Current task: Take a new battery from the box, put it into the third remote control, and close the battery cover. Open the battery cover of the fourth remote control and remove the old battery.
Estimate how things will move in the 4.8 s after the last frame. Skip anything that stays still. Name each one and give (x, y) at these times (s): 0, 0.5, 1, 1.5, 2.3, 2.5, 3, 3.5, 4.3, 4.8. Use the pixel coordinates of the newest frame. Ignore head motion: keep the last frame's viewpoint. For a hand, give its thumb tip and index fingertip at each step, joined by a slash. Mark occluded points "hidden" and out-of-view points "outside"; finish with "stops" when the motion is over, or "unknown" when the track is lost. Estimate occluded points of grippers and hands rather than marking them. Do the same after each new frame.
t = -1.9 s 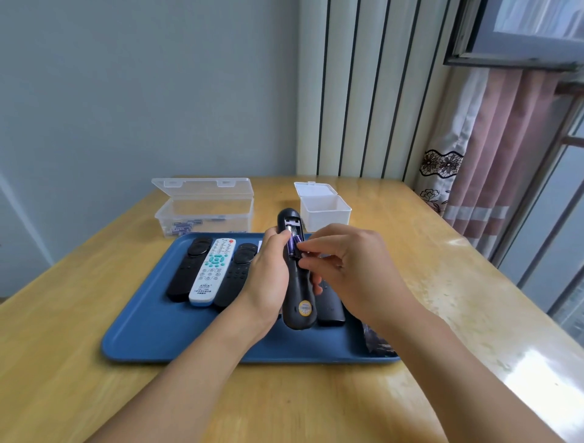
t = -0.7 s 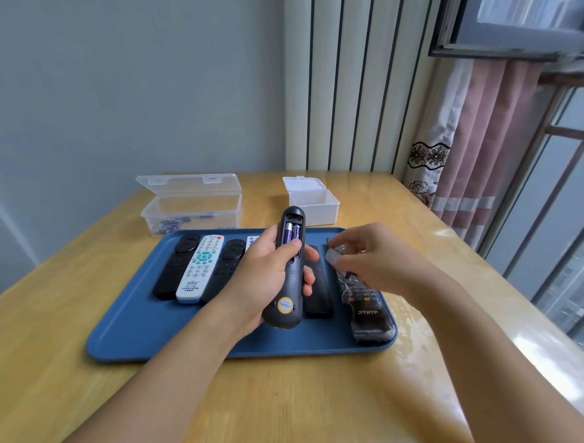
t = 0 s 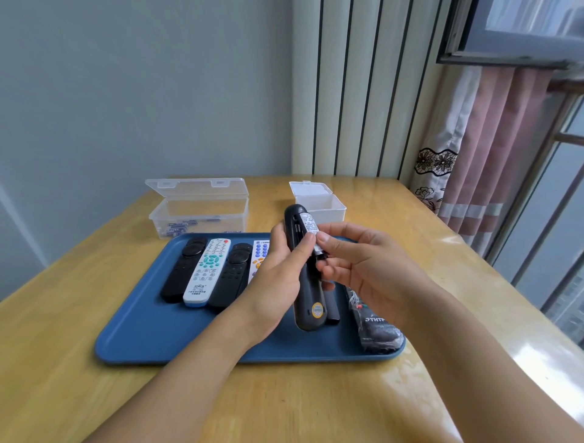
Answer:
rounded remote with gray face and black back: (305, 269) (307, 273) (314, 277) (309, 256) (295, 277) (304, 290) stops
small black battery cover with white label: (312, 234) (317, 242) (325, 242) (323, 231) hidden hidden hidden hidden hidden hidden
rectangular remote with white face and dark gray back: (259, 260) (259, 260) (259, 260) (259, 260) (262, 263) (255, 233) (328, 241) (273, 261) (282, 294) (289, 294)
dark gray battery cover: hidden hidden hidden hidden hidden hidden (295, 269) (262, 210) (366, 253) (367, 286)
left hand: (313, 233)/(318, 227) (335, 258)/(327, 231) (339, 260)/(335, 232) (324, 242)/(321, 200) (287, 291)/(266, 261) (272, 244)/(260, 226) (324, 258)/(314, 241) (276, 216)/(284, 215) (303, 237)/(310, 255) (303, 247)/(319, 255)
right hand: (316, 241)/(309, 234) (315, 246)/(313, 247) (322, 232)/(313, 247) (317, 226)/(314, 221) (285, 321)/(294, 289) (287, 324)/(292, 287) (333, 219)/(329, 221) (280, 286)/(286, 301) (354, 234)/(352, 238) (335, 231)/(335, 228)

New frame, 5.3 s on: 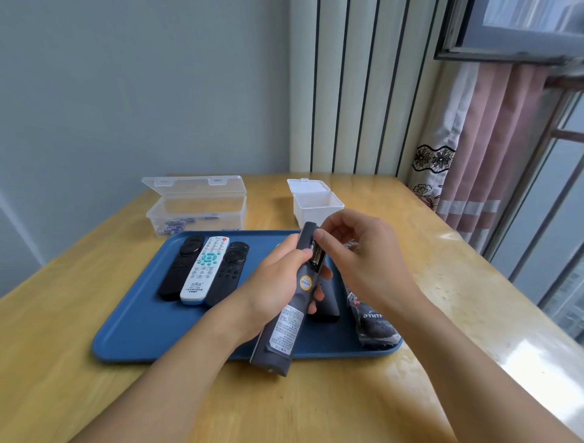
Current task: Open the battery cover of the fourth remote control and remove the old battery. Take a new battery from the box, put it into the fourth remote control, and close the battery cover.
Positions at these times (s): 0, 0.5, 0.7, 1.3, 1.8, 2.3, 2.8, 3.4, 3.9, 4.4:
rectangular remote with white face and dark gray back: (294, 300) (294, 298) (289, 292) (289, 300) (281, 298) (266, 274) (225, 256) (141, 259) (145, 265) (151, 264)
black and silver battery: (316, 253) (318, 236) (350, 248) hidden hidden (355, 235) (311, 204) hidden hidden hidden
black and silver battery: (320, 256) (315, 252) (309, 241) (313, 251) (306, 256) (336, 221) (323, 202) hidden hidden hidden
left hand: (310, 251)/(327, 251) (310, 243)/(322, 253) (302, 232)/(317, 250) (304, 235)/(317, 267) (299, 230)/(311, 276) (265, 211)/(290, 234) (212, 202)/(239, 217) (109, 211)/(141, 220) (112, 221)/(152, 233) (117, 217)/(152, 230)
right hand: (320, 232)/(324, 242) (328, 222)/(332, 218) (342, 228)/(328, 223) (314, 267)/(335, 270) (314, 261)/(311, 269) (333, 221)/(335, 224) (304, 183)/(308, 201) (208, 202)/(205, 206) (196, 224)/(188, 216) (201, 222)/(201, 219)

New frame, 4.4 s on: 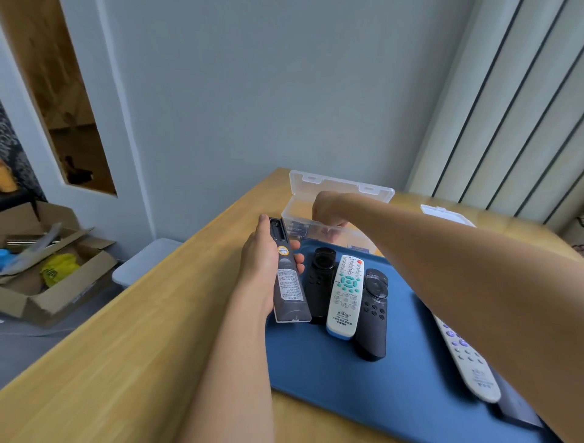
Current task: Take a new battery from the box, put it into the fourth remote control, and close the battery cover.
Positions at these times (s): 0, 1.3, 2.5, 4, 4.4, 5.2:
rectangular remote with white face and dark gray back: (287, 271) (303, 271) (308, 270) (490, 376) (481, 374) (462, 365)
purple battery: hidden hidden hidden (534, 305) (505, 293) (491, 294)
purple battery: hidden hidden hidden (573, 294) (539, 290) (516, 302)
left hand: (267, 214)/(289, 234) (289, 210)/(310, 233) (296, 209)/(313, 233) (530, 311)/(532, 314) (524, 302)/(523, 308) (503, 300)/(501, 311)
right hand: (324, 232)/(323, 227) (333, 233)/(338, 234) (354, 221)/(361, 228) (548, 295)/(548, 306) (521, 297)/(503, 282) (515, 307)/(494, 281)

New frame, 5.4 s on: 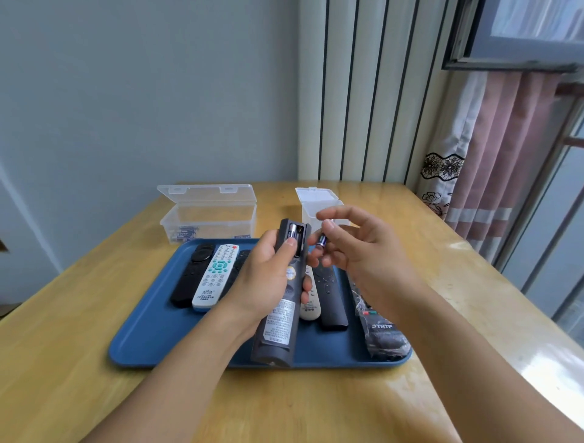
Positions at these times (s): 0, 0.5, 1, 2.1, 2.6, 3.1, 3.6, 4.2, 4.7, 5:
rectangular remote with white face and dark gray back: (284, 293) (291, 295) (293, 291) (301, 303) (309, 313) (308, 312) (299, 308) (295, 312) (292, 313) (286, 310)
dark gray battery cover: (373, 294) (373, 294) (373, 294) (373, 294) (372, 294) (370, 271) (331, 241) (321, 249) (317, 251) (311, 249)
purple battery: (292, 234) (298, 236) (292, 236) (314, 246) (320, 255) (319, 256) (316, 262) hidden hidden hidden
purple battery: (323, 239) (320, 242) (299, 241) (320, 249) (328, 257) (327, 258) (323, 265) hidden hidden hidden
left hand: (294, 236)/(306, 240) (301, 251)/(310, 248) (304, 276)/(308, 241) (323, 260)/(328, 250) (327, 268)/(334, 260) (322, 260)/(333, 262) (313, 248)/(334, 259) (314, 251)/(329, 257) (313, 248)/(322, 261) (308, 245)/(320, 256)
right hand: (324, 225)/(319, 219) (317, 229)/(331, 229) (304, 258)/(304, 247) (321, 245)/(318, 234) (355, 283)/(355, 258) (361, 278)/(357, 255) (335, 233)/(328, 217) (310, 261)/(314, 228) (312, 265)/(317, 237) (305, 263)/(310, 233)

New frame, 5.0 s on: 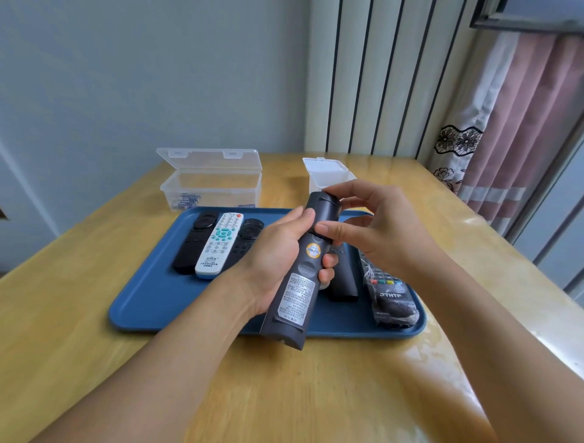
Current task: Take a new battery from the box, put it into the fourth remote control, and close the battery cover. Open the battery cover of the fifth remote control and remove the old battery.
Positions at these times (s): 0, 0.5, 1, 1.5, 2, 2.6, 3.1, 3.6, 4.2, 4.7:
rectangular remote with white face and dark gray back: (304, 270) (302, 265) (305, 204) (277, 250) (276, 253) (277, 222) stops
dark gray battery cover: (324, 215) (319, 207) (328, 175) hidden hidden hidden hidden hidden hidden hidden
slim black remote with round pad: (244, 243) (244, 243) (244, 243) (242, 251) (244, 255) (283, 195) (293, 224) (322, 240) (299, 230) (311, 240)
long black battery cover: hidden hidden hidden hidden hidden (288, 197) (294, 226) (324, 233) (336, 202) (385, 267)
left hand: (321, 210)/(333, 222) (315, 202)/(333, 213) (286, 165)/(272, 186) (258, 249)/(238, 243) (250, 250)/(237, 245) (279, 200)/(299, 208) (302, 196)/(313, 198) (327, 229)/(341, 229) (323, 217)/(317, 222) (315, 218)/(325, 229)
right hand: (317, 229)/(323, 198) (325, 210)/(317, 190) (332, 183)/(335, 172) (276, 285)/(281, 264) (262, 294)/(270, 269) (302, 200)/(296, 207) (284, 243)/(278, 244) (336, 200)/(332, 204) (361, 182)/(361, 185) (375, 234)/(372, 228)

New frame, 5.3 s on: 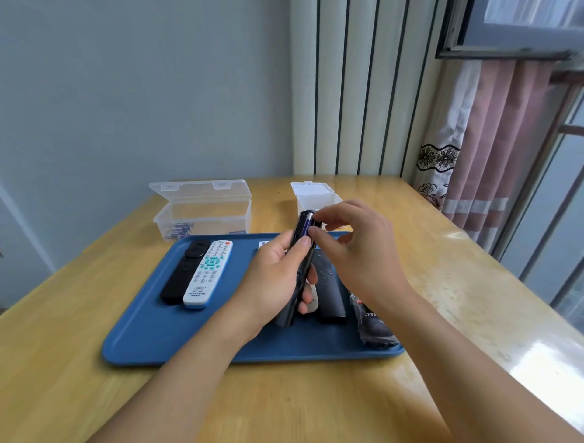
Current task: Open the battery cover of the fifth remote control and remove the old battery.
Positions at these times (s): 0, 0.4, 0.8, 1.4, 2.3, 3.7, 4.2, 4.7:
slim black remote with round pad: (297, 269) (295, 257) (298, 256) (298, 261) (302, 261) (299, 268) (291, 287) (292, 285)
left hand: (309, 238)/(316, 253) (306, 238)/(304, 252) (306, 239)/(301, 256) (305, 235)/(302, 256) (313, 244)/(303, 261) (296, 245)/(301, 271) (300, 252)/(303, 288) (302, 250)/(309, 286)
right hand: (313, 229)/(313, 219) (315, 225)/(308, 218) (319, 222)/(310, 220) (315, 221)/(306, 215) (313, 219)/(324, 231) (319, 254)/(310, 248) (319, 270)/(315, 264) (322, 270)/(315, 260)

